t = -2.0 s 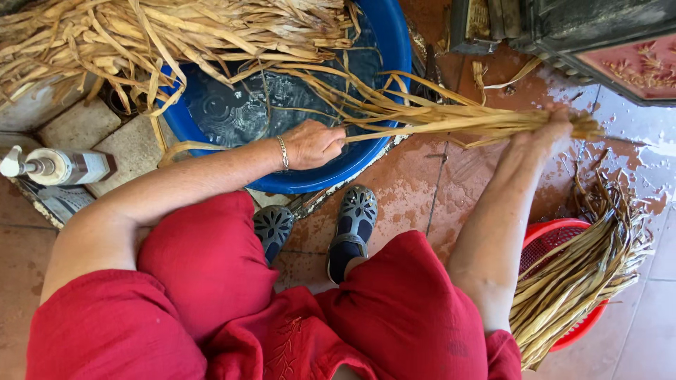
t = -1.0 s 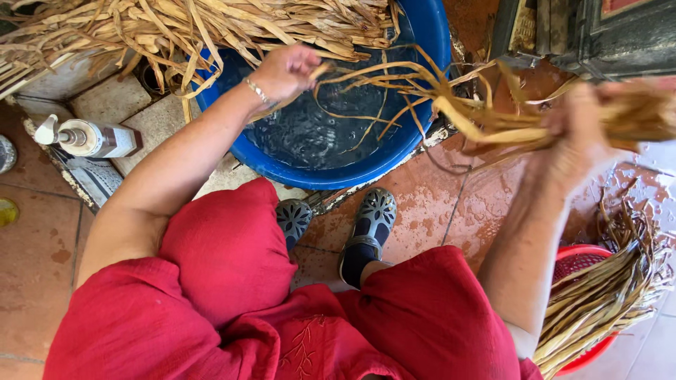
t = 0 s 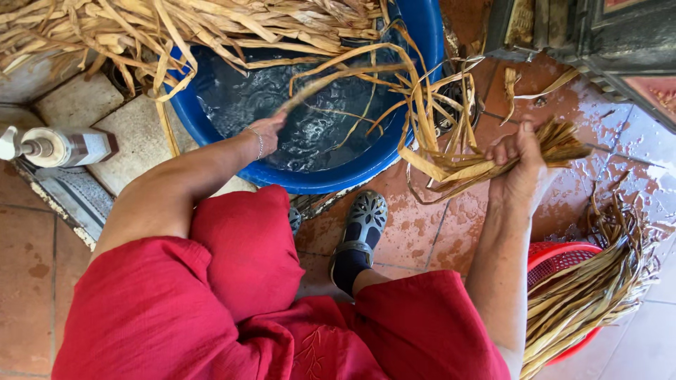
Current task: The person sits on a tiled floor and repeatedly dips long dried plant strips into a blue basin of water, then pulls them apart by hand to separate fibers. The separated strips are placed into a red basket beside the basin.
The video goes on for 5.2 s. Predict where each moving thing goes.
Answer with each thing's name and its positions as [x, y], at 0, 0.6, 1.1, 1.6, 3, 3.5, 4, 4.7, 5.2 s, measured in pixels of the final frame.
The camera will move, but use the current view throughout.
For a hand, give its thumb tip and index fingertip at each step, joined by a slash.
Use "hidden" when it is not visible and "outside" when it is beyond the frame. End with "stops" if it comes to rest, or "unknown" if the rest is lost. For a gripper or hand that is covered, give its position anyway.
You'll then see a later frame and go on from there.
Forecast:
bundle of long tan plant strips: [465, 169] [425, 153] [434, 151] [455, 154] hidden hidden hidden [421, 153] [411, 154]
single wide tan plant strip: [317, 84] [401, 99] [414, 133] [425, 144] hidden hidden hidden hidden hidden
single thin tan plant strip: [338, 112] [338, 112] [338, 112] [338, 112] [338, 112] [338, 112] [299, 88] [600, 208] [499, 198]
left hand: [271, 151]/[277, 143] [398, 104]/[392, 120] [420, 131]/[411, 152] [387, 150]/[373, 165] [258, 133]/[257, 128] [336, 95]/[350, 83] [322, 83]/[325, 68] [412, 114]/[421, 99] [394, 137]/[394, 126]
right hand: [526, 123]/[523, 118] [433, 111]/[427, 104] [477, 103]/[468, 101] [551, 138]/[550, 132] unknown

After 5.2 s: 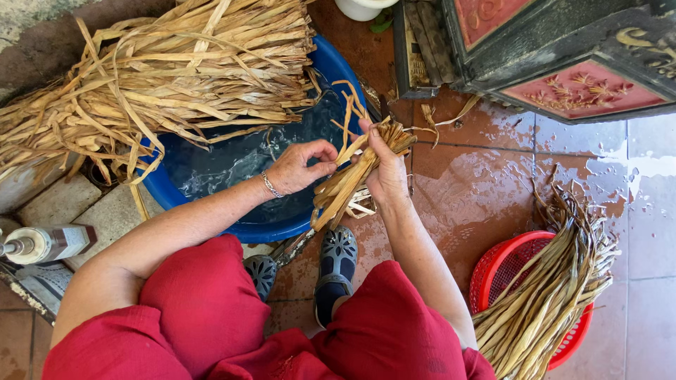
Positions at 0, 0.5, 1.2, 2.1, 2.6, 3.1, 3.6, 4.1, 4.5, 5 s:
bundle of long tan plant strips: [351, 177] [341, 182] [333, 189] [406, 155] [460, 83] [292, 72] [275, 151] [276, 203] [285, 216] [271, 213]
single thin tan plant strip: [349, 151] [341, 155] [320, 168] [340, 179] hidden hidden hidden hidden hidden hidden
left hand: [334, 169]/[333, 161] [336, 169]/[335, 153] [329, 162]/[332, 176] [319, 188]/[315, 197] [258, 177]/[262, 139] [309, 128]/[318, 81] [246, 175]/[239, 167] [268, 210]/[272, 208] [283, 233]/[280, 226] [240, 191]/[232, 171]
right hand: [375, 131]/[370, 123] [353, 139]/[355, 131] [342, 146]/[333, 139] [486, 116]/[474, 117] [584, 11]/[561, 27] [363, 8]/outside [325, 112]/[355, 112] [293, 176]/[296, 175] [287, 184]/[291, 181] [318, 165]/[318, 168]

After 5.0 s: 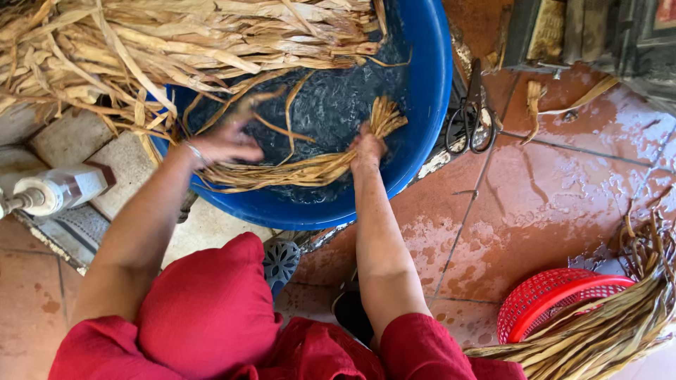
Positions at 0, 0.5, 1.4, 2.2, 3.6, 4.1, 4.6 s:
bundle of long tan plant strips: [296, 172] [294, 191] [303, 166] [308, 166] [297, 125] [357, 134] [298, 139]
left hand: [259, 155]/[253, 117] [298, 119]/[283, 105] [307, 176]/[303, 169] [300, 186]/[298, 171] [365, 169]/[365, 97] [317, 140]/[321, 132] [273, 157]/[264, 149]
right hand: [365, 120]/[364, 124] [347, 135]/[342, 141] [344, 126]/[367, 117] [373, 105]/[369, 123] [396, 65]/[394, 72] [570, 63]/[537, 76] [343, 117]/[351, 83]

